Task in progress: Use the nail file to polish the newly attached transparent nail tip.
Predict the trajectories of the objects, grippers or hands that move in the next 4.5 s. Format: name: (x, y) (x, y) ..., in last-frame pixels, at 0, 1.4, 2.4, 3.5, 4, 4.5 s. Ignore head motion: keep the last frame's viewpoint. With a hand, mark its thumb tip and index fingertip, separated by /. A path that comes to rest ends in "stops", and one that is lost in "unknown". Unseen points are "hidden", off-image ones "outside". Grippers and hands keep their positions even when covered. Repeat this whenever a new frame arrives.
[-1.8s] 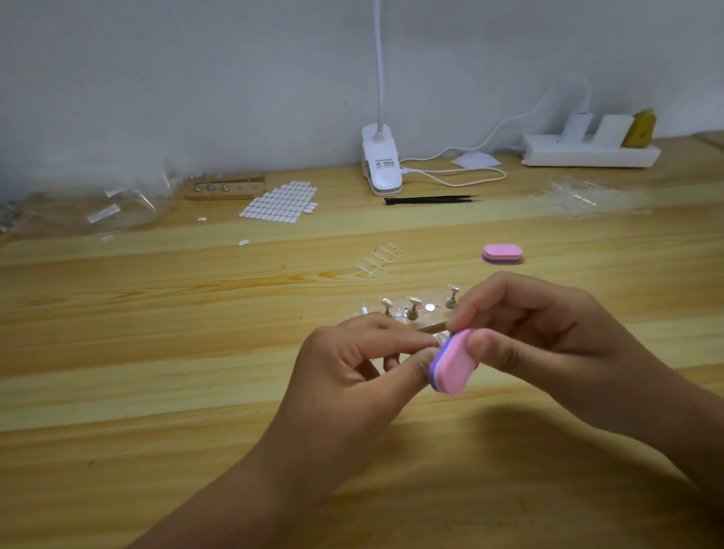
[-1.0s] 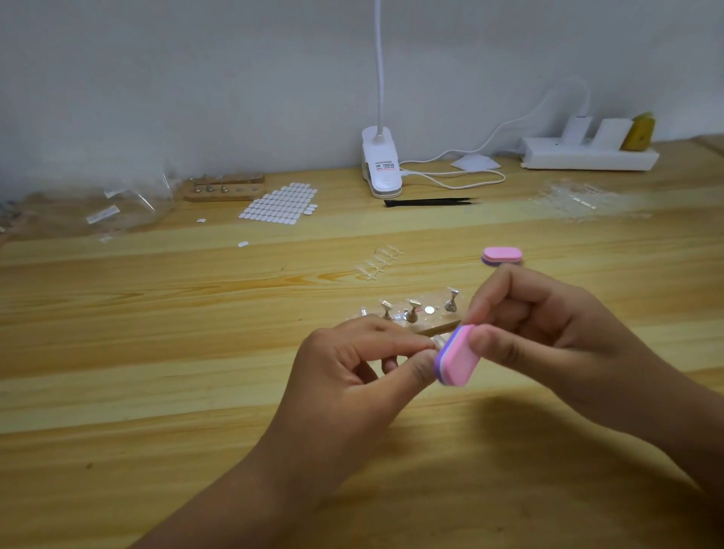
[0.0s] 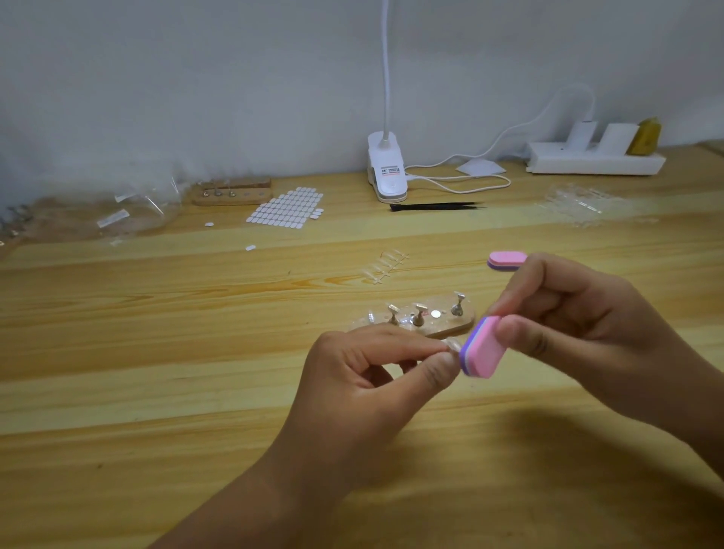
pink and purple nail buffer: (483, 346) (470, 375) (476, 338) (449, 385) (454, 384) (479, 352)
left hand: (458, 362)/(466, 356) (466, 384)/(472, 378) (440, 350)/(442, 398) (443, 349)/(448, 399) stops
right hand: (495, 315)/(495, 323) (482, 346)/(472, 331) (497, 326)/(488, 310) (482, 356)/(466, 341) (479, 352)/(469, 343) (498, 329)/(483, 313)

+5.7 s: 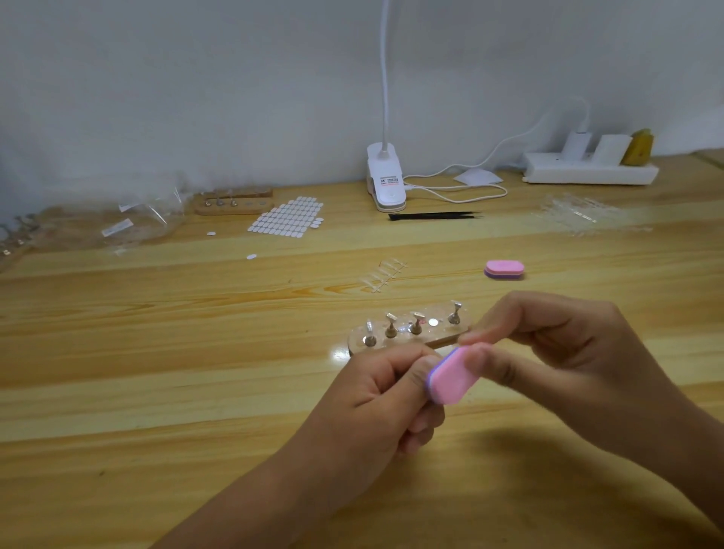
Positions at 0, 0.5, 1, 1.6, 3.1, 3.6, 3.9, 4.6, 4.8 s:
pink and purple nail buffer: (454, 376) (480, 331) (471, 330) (527, 338) (502, 367) (495, 361) (490, 374) (493, 359) (470, 384)
metal holder with clear nail tip: hidden (444, 359) (446, 359) (442, 358) (452, 363) (466, 389) stops
left hand: (442, 358)/(447, 408) (444, 354)/(451, 389) (448, 364)/(454, 381) (443, 365)/(452, 361) (465, 384)/(462, 323) (483, 418)/(473, 370) (480, 419)/(476, 372) (489, 422)/(482, 372) (488, 424)/(490, 379)
right hand: (472, 349)/(469, 346) (511, 309)/(497, 314) (496, 313)/(483, 318) (503, 300)/(500, 325) (465, 349)/(458, 338) (487, 314)/(491, 334) (483, 316)/(475, 351) (493, 311)/(514, 353) (479, 329)/(508, 371)

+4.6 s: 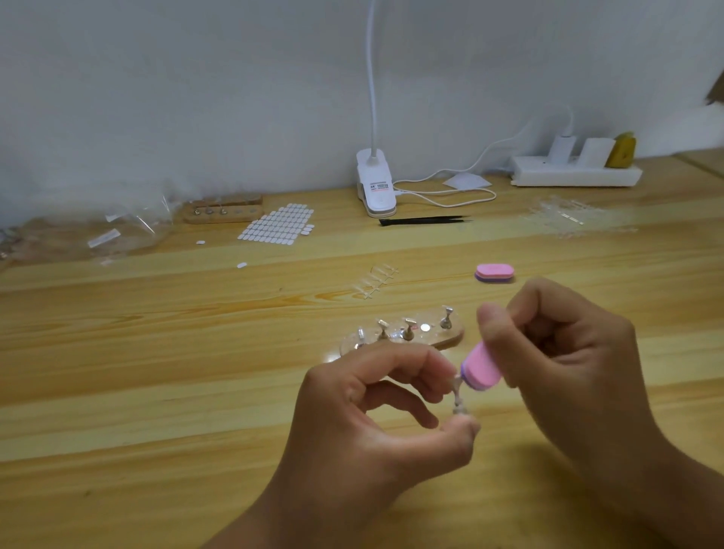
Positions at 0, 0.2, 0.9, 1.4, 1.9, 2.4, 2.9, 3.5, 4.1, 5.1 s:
pink and purple nail buffer: (483, 366) (460, 391) (455, 377) (509, 314) (477, 364) (497, 399) (482, 410) (492, 329) (517, 311) (470, 341)
metal holder with clear nail tip: (458, 396) (457, 397) (454, 402) (450, 384) (453, 387) (442, 367) (433, 364) (445, 373) (450, 315) hidden
left hand: (481, 429)/(473, 378) (480, 430)/(481, 385) (485, 419)/(470, 375) (480, 422)/(462, 369) (468, 402)/(472, 347) (461, 401)/(454, 348) (449, 392)/(441, 366) (458, 390)/(457, 380) (445, 307)/(446, 312) (444, 309)/(434, 307)
right hand: (482, 317)/(504, 358) (468, 335)/(498, 377) (463, 323)/(496, 361) (512, 262)/(547, 311) (495, 298)/(492, 335) (474, 341)/(460, 343) (447, 364)/(441, 355) (500, 286)/(493, 306) (520, 270)/(504, 287) (440, 310)/(451, 318)

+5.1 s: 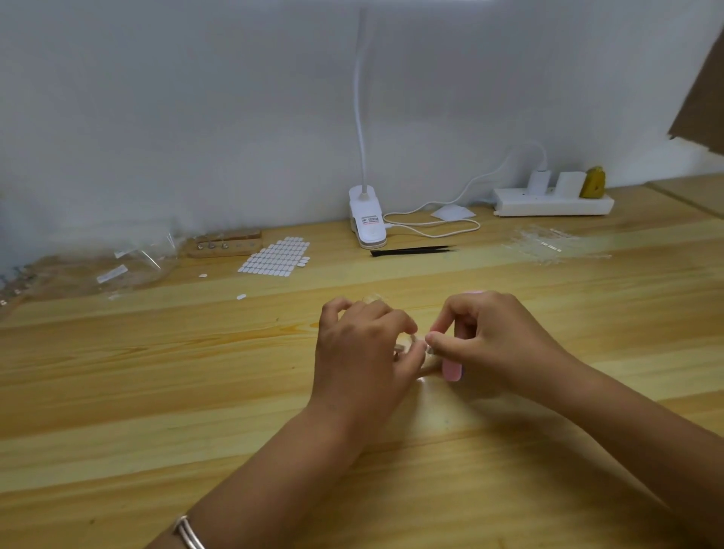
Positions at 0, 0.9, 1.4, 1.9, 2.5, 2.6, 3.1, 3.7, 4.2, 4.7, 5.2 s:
pink and purple nail buffer: (452, 366) (482, 364) (482, 403) (467, 363) (448, 364) (459, 350) (448, 365) (459, 366) (451, 402) (463, 385) (455, 402)
metal holder with clear nail tip: hidden (448, 344) (435, 380) (430, 396) (435, 390) (430, 381) (424, 375) (410, 355) (419, 367) (418, 380) (417, 376)
wooden nail display stand: (414, 363) (414, 363) (383, 384) (390, 360) stops
left hand: (427, 336)/(418, 334) (438, 361)/(433, 312) (439, 396)/(442, 332) (443, 421)/(434, 374) (454, 422)/(440, 380) (449, 422)/(433, 377) (448, 401)/(447, 361) (429, 379)/(425, 339) (424, 393)/(429, 353) (431, 403)/(426, 374) (424, 396)/(423, 380)
right hand: (424, 337)/(434, 345) (450, 332)/(449, 333) (446, 370)/(441, 374) (462, 326)/(459, 344) (449, 320)/(470, 359) (469, 314)/(485, 346) (468, 324)/(456, 349) (449, 322)/(453, 338) (429, 364)/(434, 359) (435, 369)/(437, 371) (433, 374)/(434, 372)

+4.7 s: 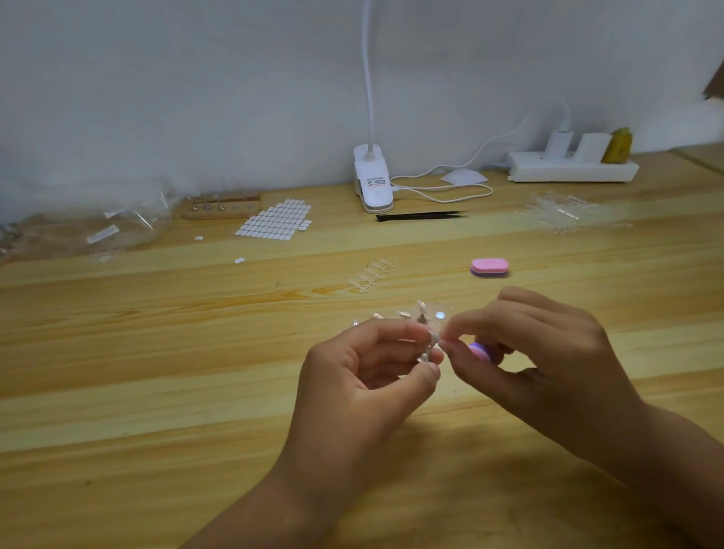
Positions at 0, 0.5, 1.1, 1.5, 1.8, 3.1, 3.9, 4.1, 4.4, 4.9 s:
pink and purple nail buffer: (478, 353) (471, 370) (463, 354) (492, 342) (479, 353) (462, 382) (474, 317) (476, 323) (481, 315) (479, 323)
metal holder with clear nail tip: (422, 312) (422, 312) (422, 312) (422, 312) (422, 312) (422, 312) (422, 312) (422, 312) (422, 312) (446, 273)
metal holder with clear nail tip: (430, 346) (430, 343) (436, 343) (441, 343) (438, 343) (432, 344) (438, 308) (439, 310) (437, 310) (465, 270)
wooden nail display stand: (405, 319) (405, 319) (405, 319) (405, 319) (405, 319) (405, 319) (405, 328) (405, 329) (403, 327) (425, 276)
left hand: (443, 371)/(440, 340) (437, 364)/(436, 346) (456, 368)/(450, 360) (449, 360)/(453, 351) (447, 360)/(453, 354) (431, 354)/(438, 338) (410, 339)/(398, 309) (407, 339)/(397, 315) (403, 348)/(393, 316) (415, 302)/(415, 279)
right hand: (448, 335)/(450, 338) (447, 340)/(447, 338) (474, 310)/(463, 323) (486, 293)/(479, 302) (480, 310)/(472, 318) (434, 363)/(424, 335) (434, 306)/(435, 294) (434, 313)/(437, 300) (451, 298)/(448, 286) (457, 314)/(441, 271)

